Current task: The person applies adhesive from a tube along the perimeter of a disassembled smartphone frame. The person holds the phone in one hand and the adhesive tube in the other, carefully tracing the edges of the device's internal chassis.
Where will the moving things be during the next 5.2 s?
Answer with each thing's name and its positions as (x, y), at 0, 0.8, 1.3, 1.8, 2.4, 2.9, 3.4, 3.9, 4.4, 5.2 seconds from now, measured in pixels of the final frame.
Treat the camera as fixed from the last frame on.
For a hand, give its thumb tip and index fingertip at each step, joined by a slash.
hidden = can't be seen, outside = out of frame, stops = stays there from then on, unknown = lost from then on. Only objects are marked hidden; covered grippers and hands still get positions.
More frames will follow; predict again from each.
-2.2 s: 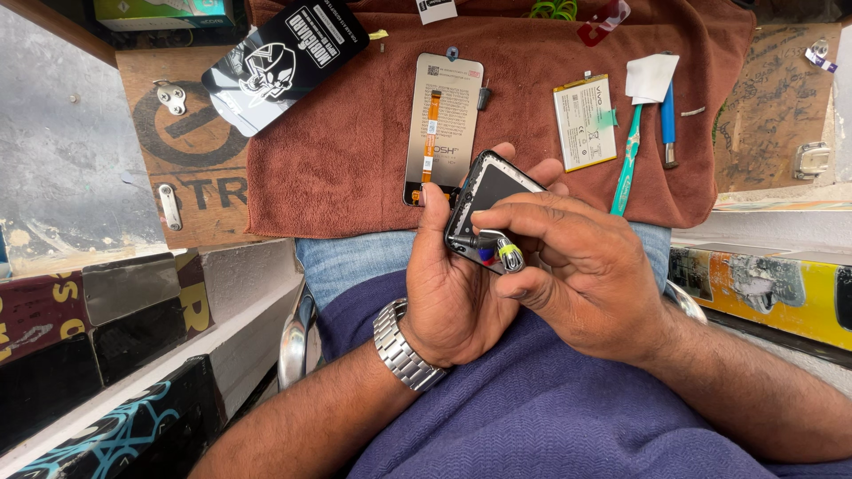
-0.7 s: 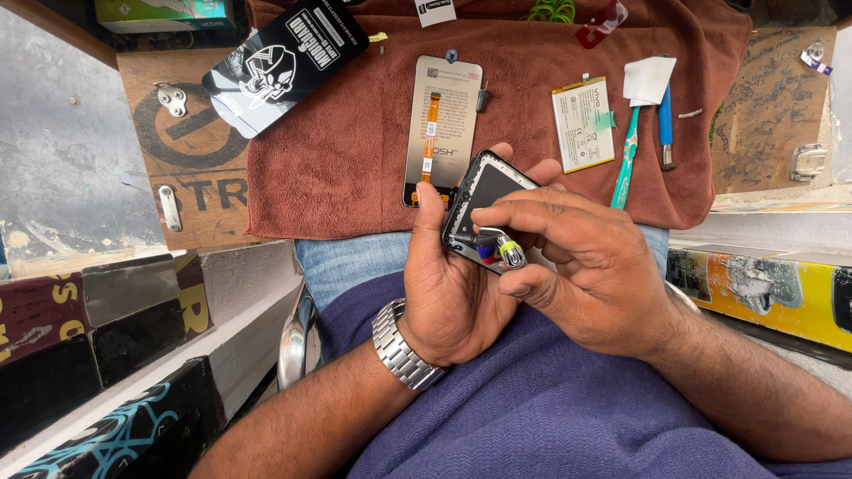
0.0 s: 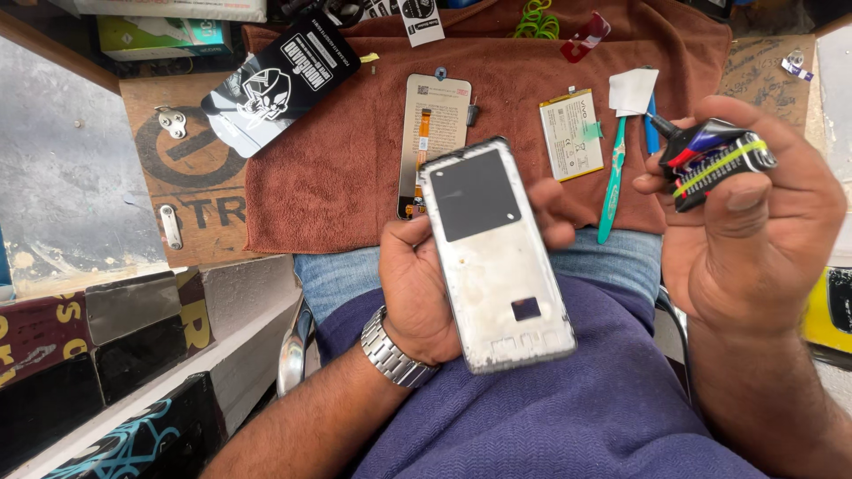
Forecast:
silver and black smartphone frame: (495, 255) (514, 253) stops
adhesive tube with black nozzle: (710, 160) (514, 324) (507, 331) (509, 332) (510, 331) (511, 329) (511, 326) (513, 320) stops
left hand: (423, 202)/(522, 176) (482, 202)/(544, 224) (482, 200)/(543, 223) (482, 201)/(545, 223) (484, 202)/(546, 225) (485, 203)/(545, 226) (483, 202)/(543, 223) stops
right hand: (744, 196)/(703, 125) (523, 374)/(498, 295) (521, 381)/(490, 304) (521, 381)/(489, 305) (521, 381)/(491, 303) (522, 379)/(493, 302) (520, 374)/(494, 298) (523, 368)/(497, 292) stops

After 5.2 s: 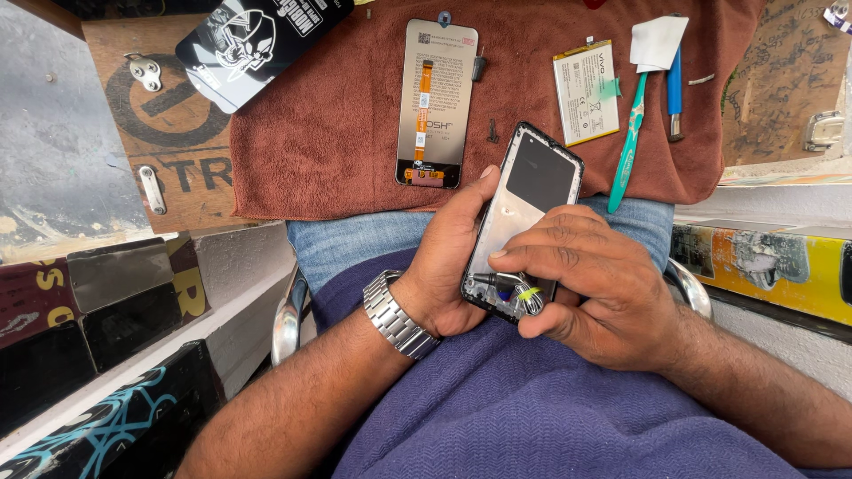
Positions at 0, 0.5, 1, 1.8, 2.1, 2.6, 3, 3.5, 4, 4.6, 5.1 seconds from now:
silver and black smartphone frame: (522, 222) (522, 223) (522, 221) (526, 234) (538, 239) stops
adhesive tube with black nozzle: (518, 291) (521, 277) (520, 281) (621, 160) (608, 139) (602, 135) (600, 134) (602, 133) (600, 136) stops
left hand: (489, 168)/(548, 189) (490, 167)/(546, 187) (489, 167)/(547, 188) (490, 166)/(579, 189) (502, 168)/(593, 193) (501, 170)/(590, 206) stops
right hand: (525, 339)/(503, 261) (525, 325)/(509, 249) (525, 329)/(505, 253) (625, 202)/(615, 135) (621, 165)/(600, 116) (599, 160)/(597, 108) (594, 160)/(596, 108) (595, 159)/(597, 107) (594, 160)/(595, 109) stops

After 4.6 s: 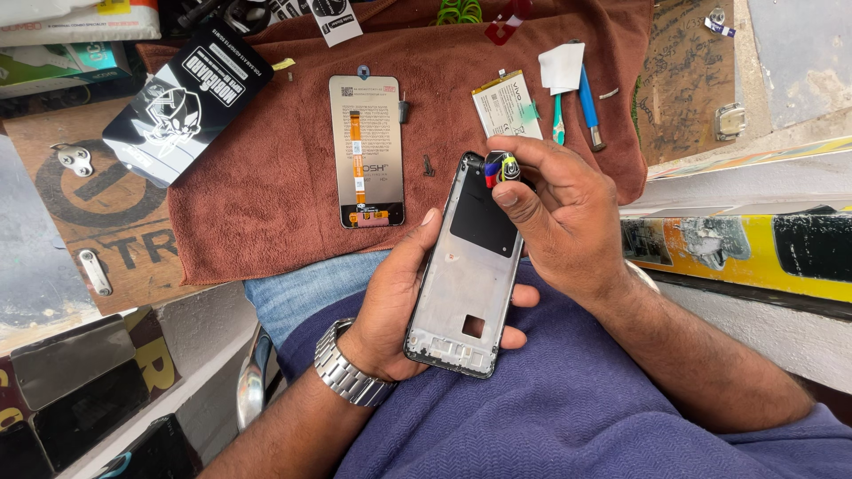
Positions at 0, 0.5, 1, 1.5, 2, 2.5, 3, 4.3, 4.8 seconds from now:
adhesive tube with black nozzle: (501, 169) (499, 168) (497, 174) (500, 175) (498, 182) (499, 178) (496, 187) (496, 197) (494, 200)
right hand: (498, 191)/(495, 141) (496, 194)/(493, 142) (498, 199)/(491, 148) (501, 201)/(493, 150) (500, 209)/(490, 154) (500, 204)/(491, 151) (500, 210)/(488, 159) (496, 226)/(484, 174) (495, 227)/(483, 175)

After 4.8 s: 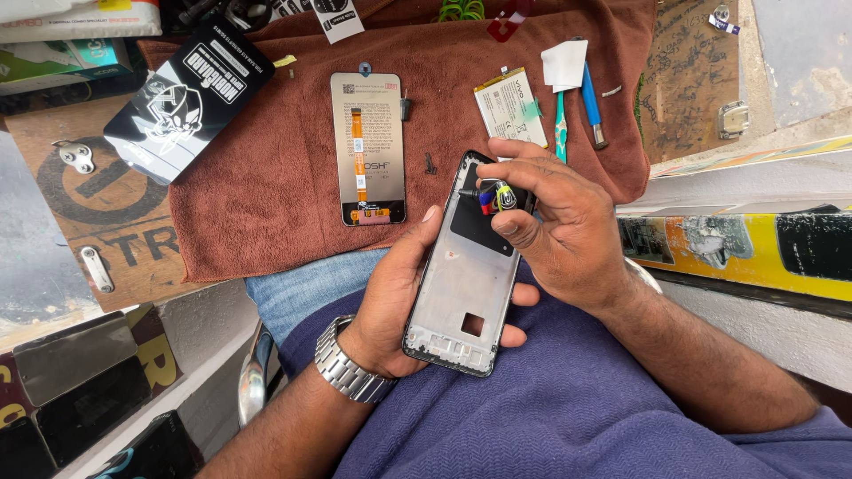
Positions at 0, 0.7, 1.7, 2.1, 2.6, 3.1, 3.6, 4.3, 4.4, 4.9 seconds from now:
adhesive tube with black nozzle: (497, 198) (502, 188) (504, 199) (502, 204) (499, 203) (503, 198) (497, 211) (496, 214) stops
right hand: (498, 226)/(485, 173) (504, 215)/(491, 163) (503, 226)/(493, 175) (500, 232)/(490, 181) (497, 232)/(486, 181) (503, 228)/(490, 176) (501, 240)/(483, 187) (500, 246)/(481, 191) stops

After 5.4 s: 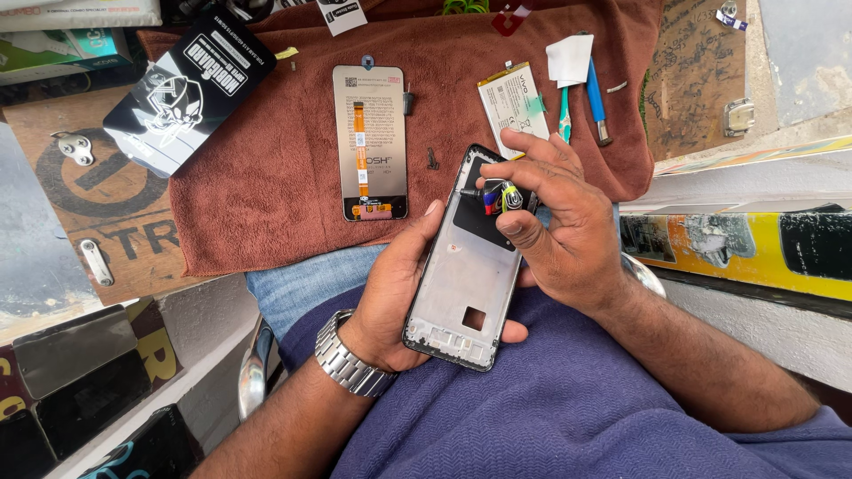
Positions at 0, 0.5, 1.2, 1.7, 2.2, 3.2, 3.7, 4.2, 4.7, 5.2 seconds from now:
adhesive tube with black nozzle: (502, 198) (496, 213) (493, 219) (489, 225) (495, 212) (485, 232) (487, 230) (482, 236) (480, 242) (484, 232)
right hand: (503, 230)/(488, 177) (499, 247)/(483, 188) (495, 250)/(480, 195) (492, 258)/(474, 203) (497, 246)/(480, 188) (488, 267)/(470, 212) (491, 264)/(472, 208) (485, 271)/(466, 218) (484, 278)/(464, 220) (487, 269)/(469, 215)

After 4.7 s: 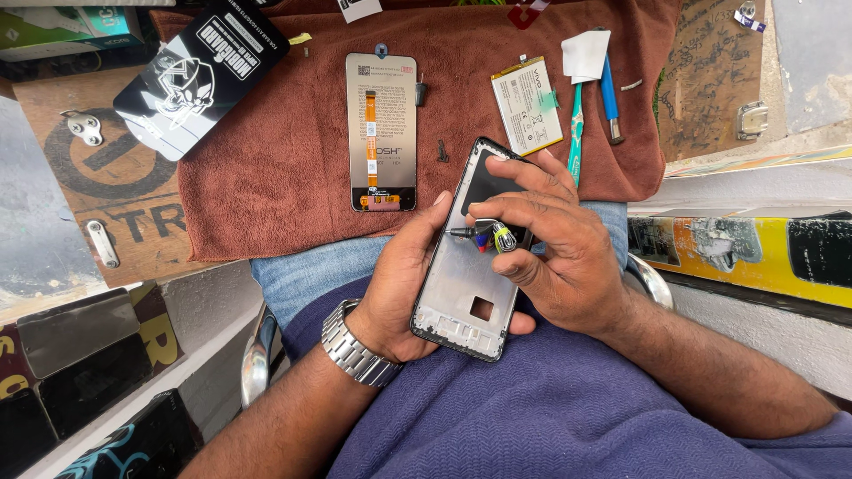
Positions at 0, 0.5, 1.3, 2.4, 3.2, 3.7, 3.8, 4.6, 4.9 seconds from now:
adhesive tube with black nozzle: (494, 237) (499, 227) (490, 243) (486, 244) (488, 247) (523, 210) (495, 243) (480, 259) (480, 260)
left hand: (438, 191)/(515, 208) (440, 192)/(514, 211) (437, 189)/(510, 209) (434, 190)/(510, 212) (435, 190)/(508, 212) (432, 189)/(510, 202) (432, 189)/(505, 206) (431, 191)/(492, 207) (432, 190)/(491, 213)
right hand: (498, 274)/(478, 214) (501, 264)/(483, 209) (496, 278)/(473, 222) (490, 282)/(469, 224) (492, 283)/(470, 226) (519, 245)/(523, 171) (491, 275)/(492, 198) (482, 297)/(473, 230) (483, 297)/(473, 231)

